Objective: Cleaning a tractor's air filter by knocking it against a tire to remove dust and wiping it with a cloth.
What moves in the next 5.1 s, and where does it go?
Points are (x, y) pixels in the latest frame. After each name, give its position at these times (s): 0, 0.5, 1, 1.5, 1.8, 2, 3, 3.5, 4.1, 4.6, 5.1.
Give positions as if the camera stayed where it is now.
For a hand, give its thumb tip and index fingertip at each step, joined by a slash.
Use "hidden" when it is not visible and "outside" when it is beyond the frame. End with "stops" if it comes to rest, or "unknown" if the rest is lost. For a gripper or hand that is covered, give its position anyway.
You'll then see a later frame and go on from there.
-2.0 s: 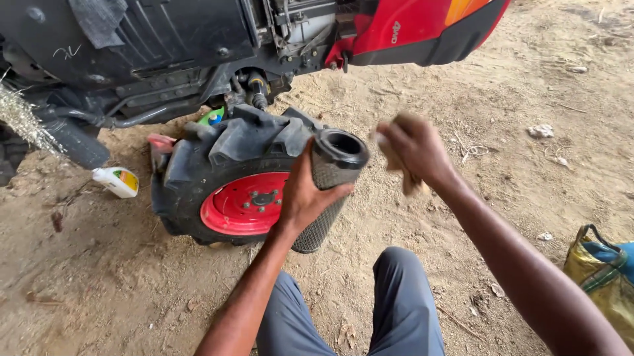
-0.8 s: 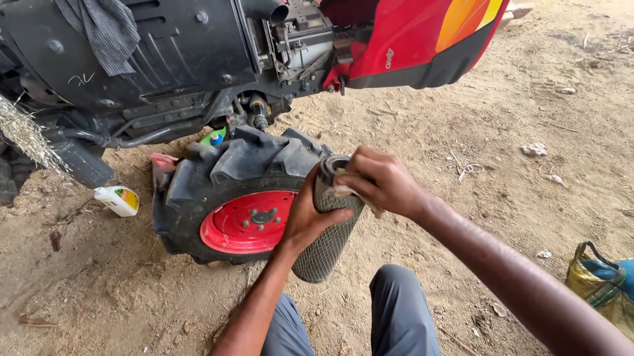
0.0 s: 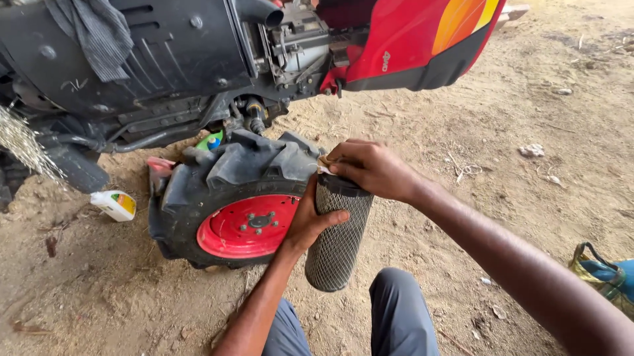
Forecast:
cylindrical mesh air filter: (338, 227) (340, 221) (322, 205) (328, 208) (325, 211) (332, 218) (342, 243) (337, 232) (303, 193) (286, 183) (294, 156)
tan cloth rag: (327, 166) (366, 154) (415, 221) (389, 202) (414, 196) (370, 212) (369, 196) (369, 201) (388, 185) (357, 187) (359, 214)
left hand: (346, 215)/(333, 167) (359, 228)/(333, 169) (351, 215)/(311, 166) (357, 223)/(319, 168) (347, 207)/(308, 162) (352, 205)/(320, 161) (319, 188)/(336, 186) (311, 182)/(323, 181) (246, 174)/(275, 162) (228, 180)/(245, 168) (255, 176)/(242, 150)
right hand: (332, 170)/(330, 162) (350, 144)/(363, 149) (362, 170)/(375, 185) (344, 167)/(354, 163) (370, 176)/(365, 182) (360, 149)/(356, 154) (333, 144)/(342, 148) (337, 155)/(345, 157) (406, 147)/(394, 144) (366, 147)/(361, 151) (385, 171)/(360, 168)

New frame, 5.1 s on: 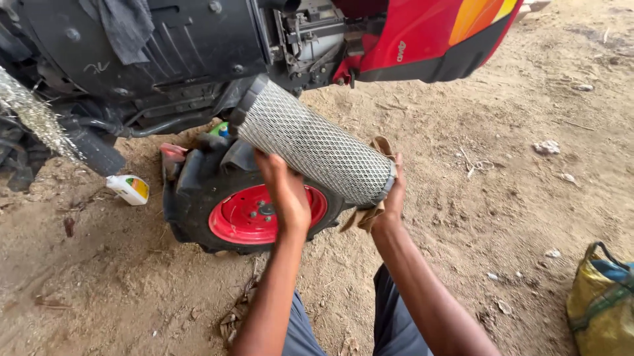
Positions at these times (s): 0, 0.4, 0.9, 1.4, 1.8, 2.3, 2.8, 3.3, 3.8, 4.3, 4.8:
cylindrical mesh air filter: (313, 141) (282, 151) (299, 159) (289, 162) (290, 161) (285, 159) (292, 158) (293, 155) (296, 150) (292, 150) (287, 153)
tan cloth rag: (374, 203) (380, 171) (364, 150) (354, 139) (345, 146) (344, 139) (373, 149) (358, 185) (340, 180) (346, 154) (353, 138)
left hand: (275, 160)/(261, 134) (297, 168)/(262, 161) (306, 175)/(280, 162) (279, 171)/(293, 157) (276, 170)/(291, 160) (277, 161)/(286, 154) (274, 162)/(284, 157) (274, 160)/(287, 154) (269, 160)/(290, 148) (267, 159)/(293, 150) (284, 160)/(292, 148)
right hand: (403, 160)/(376, 157) (403, 149)/(381, 147) (372, 151)/(359, 149) (359, 165)/(356, 144) (357, 162)/(351, 155) (356, 144)/(355, 132) (378, 146)/(376, 141) (358, 178)/(361, 170) (349, 177)/(348, 165) (361, 158)/(360, 157) (360, 152)/(361, 142)

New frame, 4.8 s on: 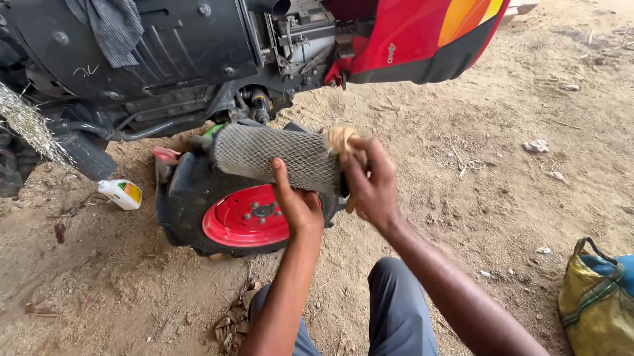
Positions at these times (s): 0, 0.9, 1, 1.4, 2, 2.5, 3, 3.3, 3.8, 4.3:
cylindrical mesh air filter: (277, 158) (270, 129) (267, 133) (269, 143) (322, 137) (318, 139) (324, 146) (337, 165) (347, 185) (352, 182)
tan cloth rag: (342, 141) (349, 188) (340, 211) (341, 164) (378, 191) (366, 211) (377, 171) (383, 147) (388, 132) (399, 129)
left hand: (274, 165)/(283, 153) (303, 151)/(252, 148) (293, 150)/(256, 145) (292, 161)/(265, 152) (320, 176)/(301, 133) (325, 182)/(300, 154) (314, 185)/(309, 157) (327, 197)/(319, 169) (319, 206)/(346, 204) (352, 212)/(332, 178)
right hand: (348, 155)/(350, 146) (348, 193)/(350, 182) (342, 199)/(339, 187) (364, 166)/(349, 154) (374, 171)/(355, 173) (354, 180)/(339, 183) (378, 141)/(366, 154) (389, 129)/(369, 131) (393, 124)/(367, 122) (399, 118)/(372, 120)

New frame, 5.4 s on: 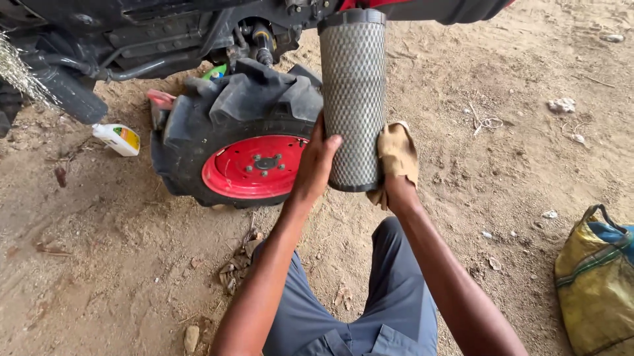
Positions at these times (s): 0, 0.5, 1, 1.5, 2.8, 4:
cylindrical mesh air filter: (354, 101) (333, 101) (313, 125) (284, 111) (251, 94) (307, 91)
tan cloth rag: (396, 156) (411, 143) (406, 135) (361, 172) (371, 167) (390, 145)
left hand: (337, 137)/(324, 106) (320, 140)/(322, 123) (295, 140)/(319, 127) (278, 130)/(312, 110) (268, 113)/(263, 109) (318, 128)/(296, 117)
right hand: (390, 146)/(379, 165) (400, 148)/(398, 146) (388, 141)/(395, 133) (343, 151)/(364, 139) (341, 162)/(344, 143) (379, 113)/(368, 116)

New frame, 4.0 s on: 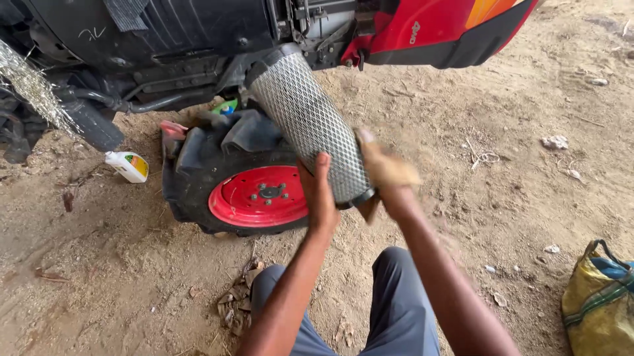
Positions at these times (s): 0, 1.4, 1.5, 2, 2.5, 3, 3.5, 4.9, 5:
cylindrical mesh air filter: (310, 126) (346, 171) (341, 174) (357, 183) (351, 181) (350, 176) (347, 177) (350, 180) (354, 180)
tan cloth rag: (386, 173) (365, 160) (362, 153) (368, 135) (353, 134) (403, 159) (389, 172) (411, 144) (406, 150)
left hand: (320, 158)/(300, 149) (384, 189)/(343, 136) (379, 189)/(341, 142) (384, 200)/(352, 151) (379, 196)/(341, 148) (374, 194)/(335, 149) (378, 191)/(336, 145) (375, 194)/(328, 153) (378, 198)/(334, 153)
right hand: (376, 144)/(365, 148) (350, 146)/(357, 148) (363, 138)/(360, 140) (376, 117)/(376, 123) (374, 160)/(356, 145) (399, 131)/(385, 123) (381, 169)/(368, 157) (416, 113)/(409, 105) (408, 124)/(399, 112)

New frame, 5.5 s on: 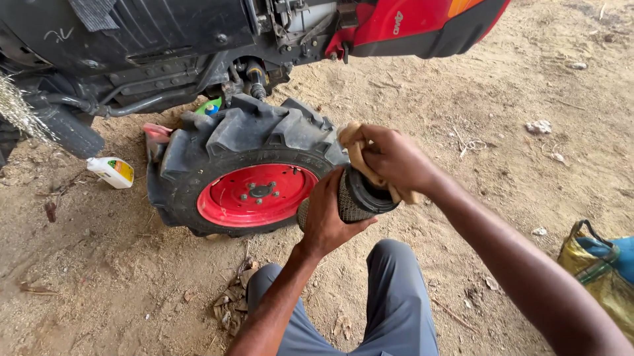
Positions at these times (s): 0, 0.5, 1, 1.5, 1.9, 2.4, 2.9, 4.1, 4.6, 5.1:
cylindrical mesh air filter: (352, 199) (355, 200) (342, 192) (327, 183) (368, 195) (334, 137) outside hidden outside outside
tan cloth rag: (365, 158) (373, 151) (396, 148) (408, 200) (398, 157) (400, 170) outside outside outside outside
left hand: (377, 221)/(342, 168) (379, 221)/(345, 167) (368, 215)/(333, 162) (357, 203)/(319, 160) (374, 222)/(337, 169) (292, 128)/(278, 124) outside unknown
right hand: (364, 156)/(348, 146) (364, 132)/(369, 132) (384, 145)/(388, 127) (387, 178)/(386, 196) (399, 158)/(382, 156) (370, 168)/(365, 175) outside unknown

